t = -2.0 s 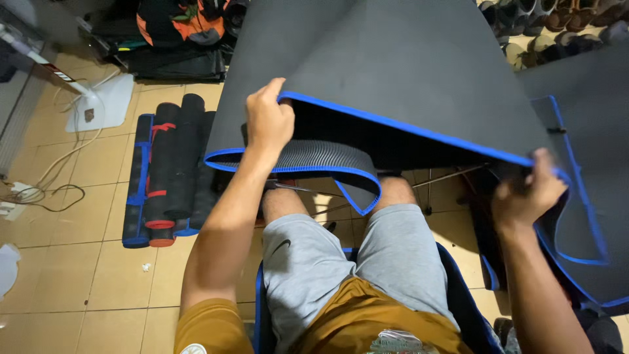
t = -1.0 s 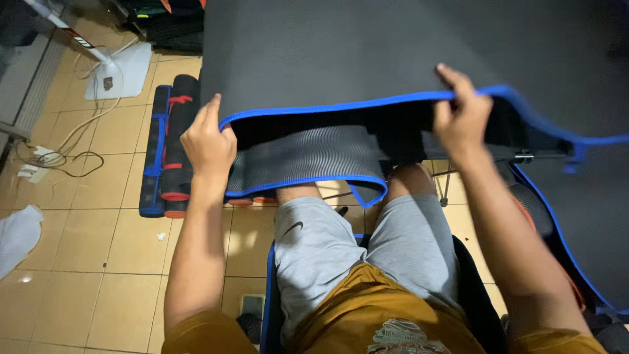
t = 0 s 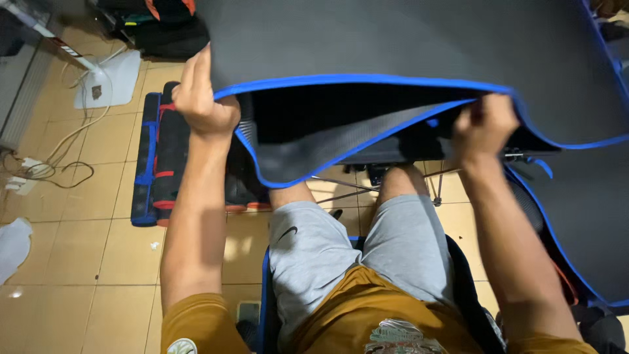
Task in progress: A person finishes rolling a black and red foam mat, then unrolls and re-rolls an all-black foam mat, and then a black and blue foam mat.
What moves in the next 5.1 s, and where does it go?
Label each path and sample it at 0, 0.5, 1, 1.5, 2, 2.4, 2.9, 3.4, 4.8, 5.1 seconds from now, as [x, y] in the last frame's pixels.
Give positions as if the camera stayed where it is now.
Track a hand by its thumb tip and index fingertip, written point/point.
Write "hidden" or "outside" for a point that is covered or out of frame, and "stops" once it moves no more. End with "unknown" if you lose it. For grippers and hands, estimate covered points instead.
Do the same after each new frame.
black foam mat with blue trim: [393, 64] [410, 71] [393, 76] [374, 82] [354, 84] [349, 79] [355, 76] [348, 74] [291, 76] [296, 80]
left hand: [213, 69]/[211, 46] [224, 135]/[230, 102] [254, 144]/[262, 117] [279, 150]/[289, 113] [296, 152]/[319, 120] [434, 131]/[413, 86] [329, 116]/[308, 69] [315, 139]/[301, 94] [287, 101]/[253, 90] [285, 102]/[257, 71]
right hand: [476, 111]/[476, 106] [529, 141]/[527, 137] [496, 142]/[510, 130] [498, 113]/[508, 130] [480, 143]/[481, 127] [479, 136]/[483, 124] [494, 109]/[460, 121] [472, 78]/[492, 33] [300, 127]/[286, 95] [323, 110]/[316, 92]

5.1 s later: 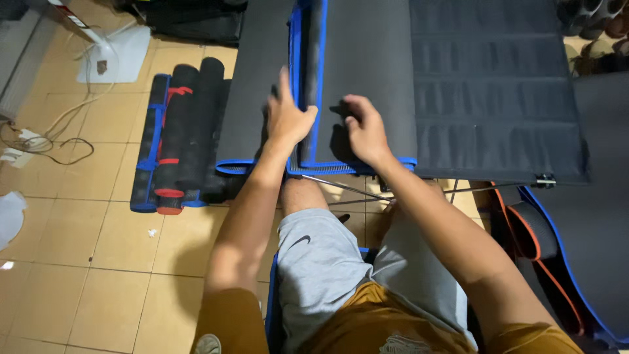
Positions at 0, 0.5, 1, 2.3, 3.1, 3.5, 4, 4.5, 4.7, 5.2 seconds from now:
black foam mat with blue trim: [324, 84] [324, 78] [325, 73] [340, 68] [373, 78] [391, 84] [397, 91] [404, 90] [404, 80] [445, 82]
left hand: [310, 107]/[283, 70] [300, 91]/[297, 64] [309, 44]/[299, 23] [276, 82]/[256, 68] [257, 135]/[238, 139] [267, 127]/[272, 123] [254, 135]/[254, 134] [304, 98]/[286, 109] [308, 114]/[293, 102] [439, 131]/[426, 91]
right hand: [349, 118]/[344, 98] [356, 123]/[363, 85] [352, 59]/[371, 20] [399, 82]/[416, 64] [477, 53]/[489, 28] [485, 89]/[500, 73] [499, 88]/[516, 72] [452, 105]/[442, 88] [426, 112]/[406, 94] [428, 129]/[416, 108]

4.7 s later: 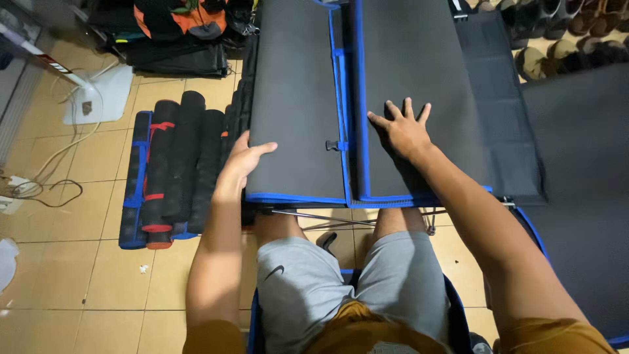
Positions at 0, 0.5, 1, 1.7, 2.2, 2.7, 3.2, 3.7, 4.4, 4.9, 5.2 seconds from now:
black foam mat with blue trim: [364, 103] [401, 105] [407, 104] [405, 78] [406, 80] [422, 107] [542, 124] outside outside outside outside
left hand: [274, 145]/[260, 133] [395, 153]/[381, 115] [383, 134]/[389, 112] [376, 66]/[371, 45] [370, 82]/[364, 60] [381, 166]/[340, 125] [440, 158]/[435, 96] outside [529, 172]/[540, 149] [533, 175]/[547, 150] [531, 175]/[546, 150]
right hand: [390, 131]/[369, 115] [395, 146]/[382, 126] [396, 138]/[400, 114] [396, 136]/[388, 118] [394, 138]/[386, 121] [450, 142]/[488, 119] [543, 180]/[584, 154] outside [608, 244]/outside [553, 226]/[582, 217] [623, 251]/outside

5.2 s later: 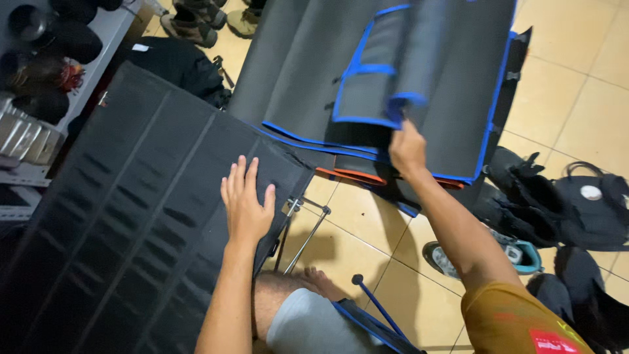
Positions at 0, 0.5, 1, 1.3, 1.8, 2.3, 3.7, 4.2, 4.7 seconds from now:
black foam mat with blue trim: [369, 79] [419, 91] outside stops
rolled all-black foam mat: outside outside outside outside outside outside outside outside [153, 298]
left hand: [272, 188]/[256, 161] [270, 189]/[253, 161] [263, 199]/[245, 170] [168, 272]/[142, 252] outside outside outside outside outside
right hand: [400, 131]/[404, 117] [424, 149]/[424, 153] [400, 184]/[401, 198] [329, 187]/[336, 196] [169, 337]/[151, 315] outside/[137, 340] [183, 334]/[147, 321] outside/[120, 351] [113, 318]/[89, 283]

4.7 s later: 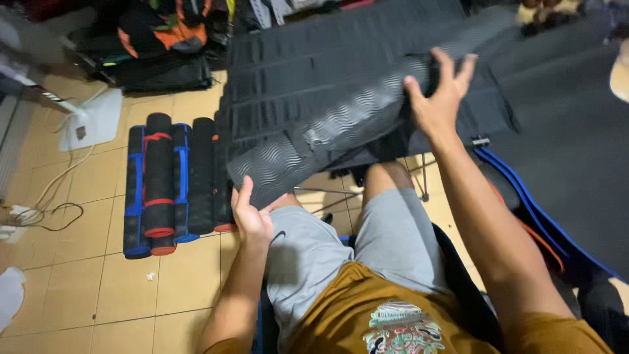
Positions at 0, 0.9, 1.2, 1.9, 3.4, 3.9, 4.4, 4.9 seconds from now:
rolled all-black foam mat: [359, 113] [327, 131] [322, 158] [321, 179] [332, 144] [313, 161] [318, 171] [321, 170]
left hand: [249, 179]/[243, 168] [327, 171]/[316, 114] [330, 182]/[309, 131] [328, 137]/[301, 101] [305, 160]/[318, 116] [316, 191]/[280, 161] [345, 114]/[347, 93] [346, 114]/[350, 97]
right hand: [408, 81]/[432, 52] [370, 106]/[376, 94] [360, 113]/[365, 113] [323, 128]/[328, 124] [371, 158]/[363, 127] [374, 118]/[381, 97] [351, 110]/[355, 101] [354, 108]/[355, 104]

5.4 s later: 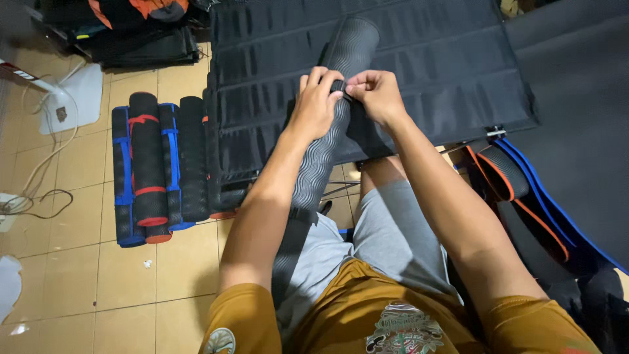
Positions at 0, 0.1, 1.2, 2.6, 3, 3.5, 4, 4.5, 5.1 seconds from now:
left hand: [338, 93]/[342, 79] [336, 92]/[339, 79] [332, 91]/[337, 77] [337, 86]/[345, 79] [334, 81]/[343, 76] [327, 81]/[333, 66] [339, 87]/[347, 79] [334, 86]/[337, 73] [346, 90]/[343, 74]
right hand: [346, 87]/[348, 86] [346, 85]/[348, 87] [349, 81]/[354, 91] [350, 87]/[352, 93] [354, 85]/[357, 89] [343, 83]/[339, 77] [345, 88]/[353, 92] [353, 76]/[346, 62] [351, 84]/[352, 81]

